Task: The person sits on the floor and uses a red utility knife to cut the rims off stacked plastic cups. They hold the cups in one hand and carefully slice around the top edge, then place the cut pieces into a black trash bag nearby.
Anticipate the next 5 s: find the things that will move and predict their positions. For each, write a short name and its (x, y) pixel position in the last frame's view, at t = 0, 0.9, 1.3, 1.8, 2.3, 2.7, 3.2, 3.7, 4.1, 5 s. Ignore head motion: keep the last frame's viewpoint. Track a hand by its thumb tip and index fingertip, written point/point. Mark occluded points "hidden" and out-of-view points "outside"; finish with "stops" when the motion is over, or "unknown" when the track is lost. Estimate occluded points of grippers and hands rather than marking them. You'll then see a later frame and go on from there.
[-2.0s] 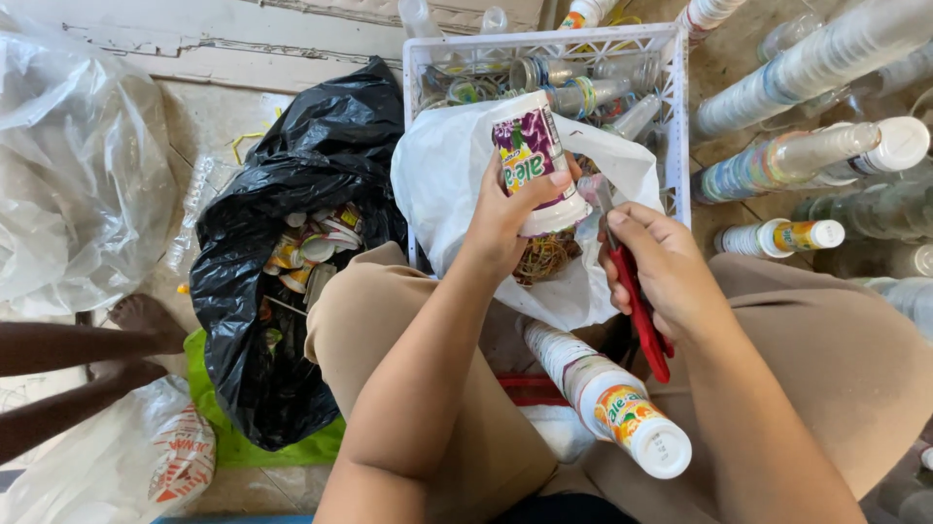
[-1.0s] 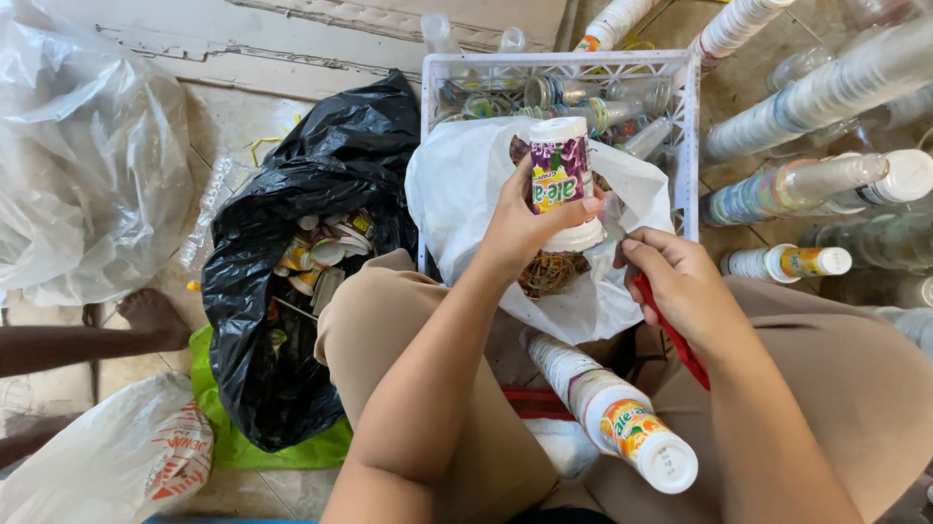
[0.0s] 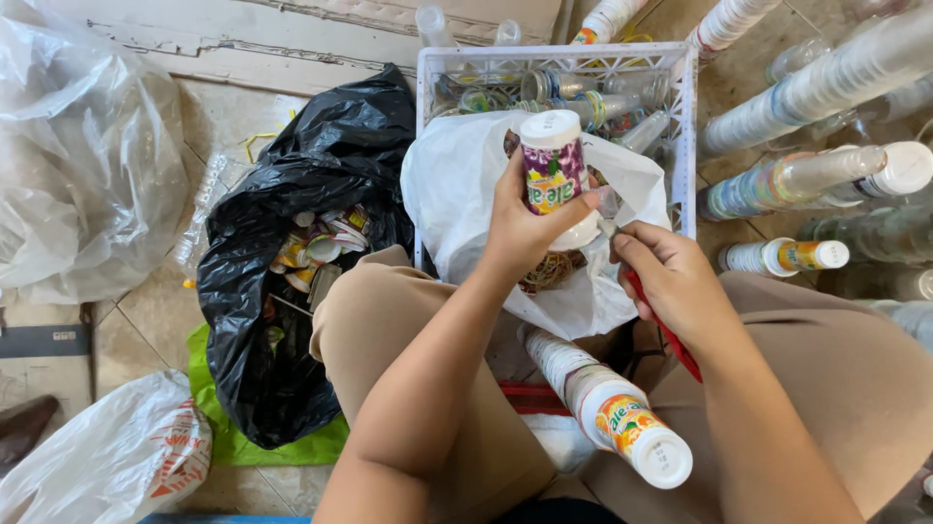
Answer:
red-handled cutting tool: (649, 298) (631, 299) (628, 294) (633, 296) (648, 291) (642, 299) (637, 299) (635, 293) (644, 295) (642, 296)
left hand: (600, 207)/(570, 156) (592, 184)/(554, 148) (588, 175)/(546, 156) (597, 171)/(553, 151) (606, 192)/(549, 155) (591, 185)/(529, 144) (580, 182)/(517, 150) (583, 179)/(510, 136) (602, 182)/(513, 138) (587, 167)/(510, 128)
right hand: (621, 243)/(607, 262) (615, 234)/(599, 252) (612, 228)/(597, 247) (613, 234)/(598, 247) (634, 223)/(622, 241) (627, 228)/(617, 249) (619, 232)/(605, 252) (618, 232)/(605, 248) (633, 222)/(618, 241) (629, 223)/(616, 242)

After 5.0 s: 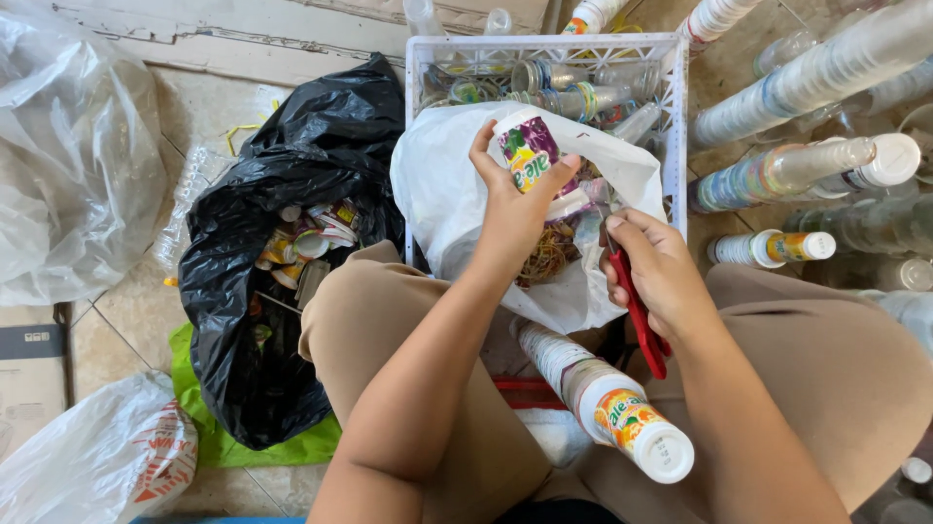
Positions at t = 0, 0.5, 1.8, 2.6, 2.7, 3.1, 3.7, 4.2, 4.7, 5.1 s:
purple-labelled plastic cup stack: (535, 162) (540, 168) (552, 174) (521, 154) (523, 154) (548, 165) (556, 166) (556, 167) (540, 171) (549, 175)
red-handled cutting tool: (630, 291) (625, 288) (625, 282) (634, 255) (635, 253) (640, 266) (627, 276) (628, 273) (623, 284) (618, 283)
left hand: (574, 164)/(496, 124) (576, 166)/(502, 120) (591, 165)/(509, 107) (549, 151)/(471, 99) (553, 152)/(476, 98) (550, 178)/(508, 103) (566, 185)/(519, 107) (573, 179)/(512, 109) (561, 176)/(490, 124) (570, 182)/(506, 129)
right hand: (616, 218)/(603, 237) (609, 217)/(598, 237) (611, 207)/(604, 238) (584, 270)/(632, 249) (579, 271)/(637, 242) (643, 211)/(622, 214) (621, 228)/(609, 242) (622, 219)/(608, 238) (613, 222)/(596, 245) (610, 224)/(599, 246)

